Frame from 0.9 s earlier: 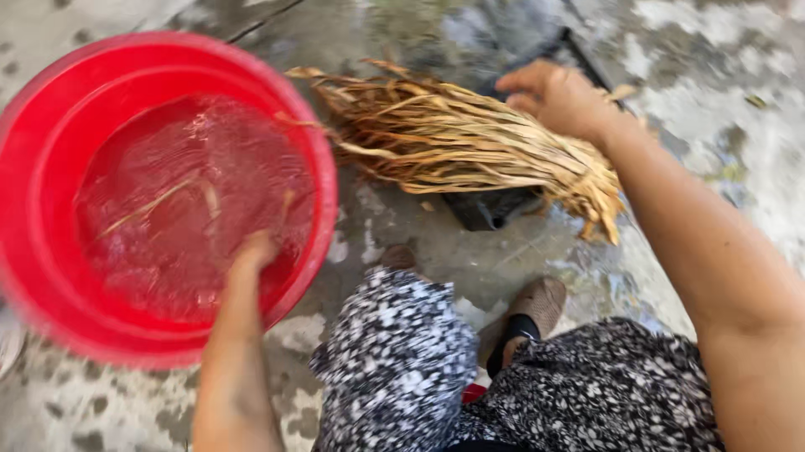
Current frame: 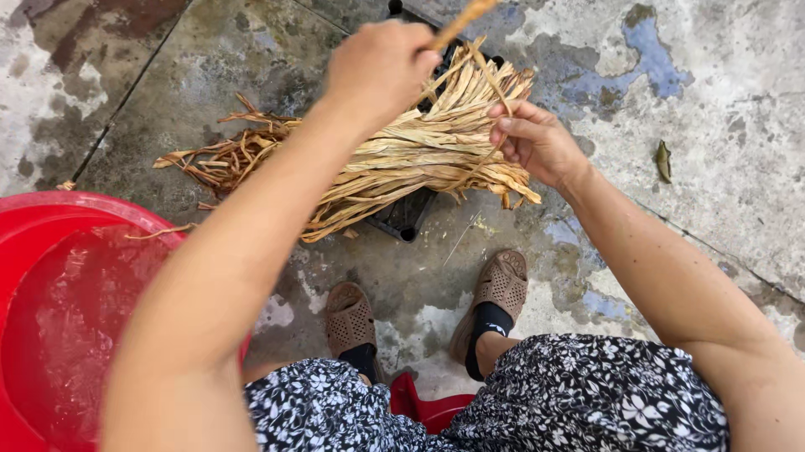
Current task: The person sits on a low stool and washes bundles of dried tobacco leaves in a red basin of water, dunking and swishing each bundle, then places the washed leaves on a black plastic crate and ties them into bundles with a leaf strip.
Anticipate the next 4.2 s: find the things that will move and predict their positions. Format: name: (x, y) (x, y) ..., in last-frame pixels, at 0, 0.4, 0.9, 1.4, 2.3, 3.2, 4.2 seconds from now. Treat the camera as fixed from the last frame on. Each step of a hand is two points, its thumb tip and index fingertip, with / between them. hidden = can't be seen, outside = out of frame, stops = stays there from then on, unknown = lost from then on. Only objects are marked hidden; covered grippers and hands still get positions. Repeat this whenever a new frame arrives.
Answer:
long tan leaf strip: (501, 103) (507, 139) (494, 136) (477, 146) (463, 169) (478, 167) (452, 161)
left hand: (434, 57)/(425, 58) (494, 115)/(496, 108) (426, 75)/(429, 76) (425, 87)/(423, 87) (393, 170)/(383, 163) (429, 103)/(416, 101) (453, 106)/(457, 116)
right hand: (506, 123)/(501, 116) (545, 113)/(541, 98) (515, 95)/(508, 86) (491, 102)/(485, 97) (464, 123)/(459, 120) (482, 113)/(478, 108) (452, 94)/(466, 98)

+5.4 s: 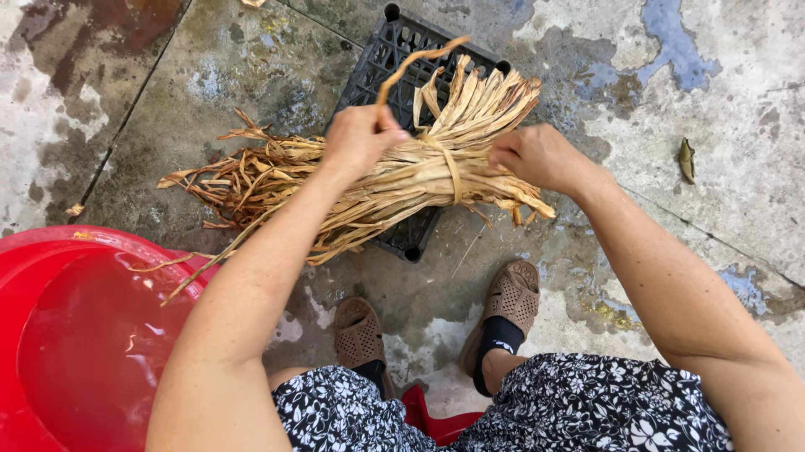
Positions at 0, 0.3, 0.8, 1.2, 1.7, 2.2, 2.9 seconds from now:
left hand: (412, 140)/(393, 140) (399, 133)/(389, 132) (462, 153)/(453, 149) (451, 156)/(456, 149) (457, 139)/(460, 134) (447, 161)/(438, 153) (454, 150)/(408, 165)
right hand: (491, 160)/(493, 161) (499, 172)/(504, 175) (467, 132)/(473, 127) (461, 172)/(463, 178) (461, 146)/(457, 149) (481, 132)/(484, 133) (461, 236)/(452, 247)

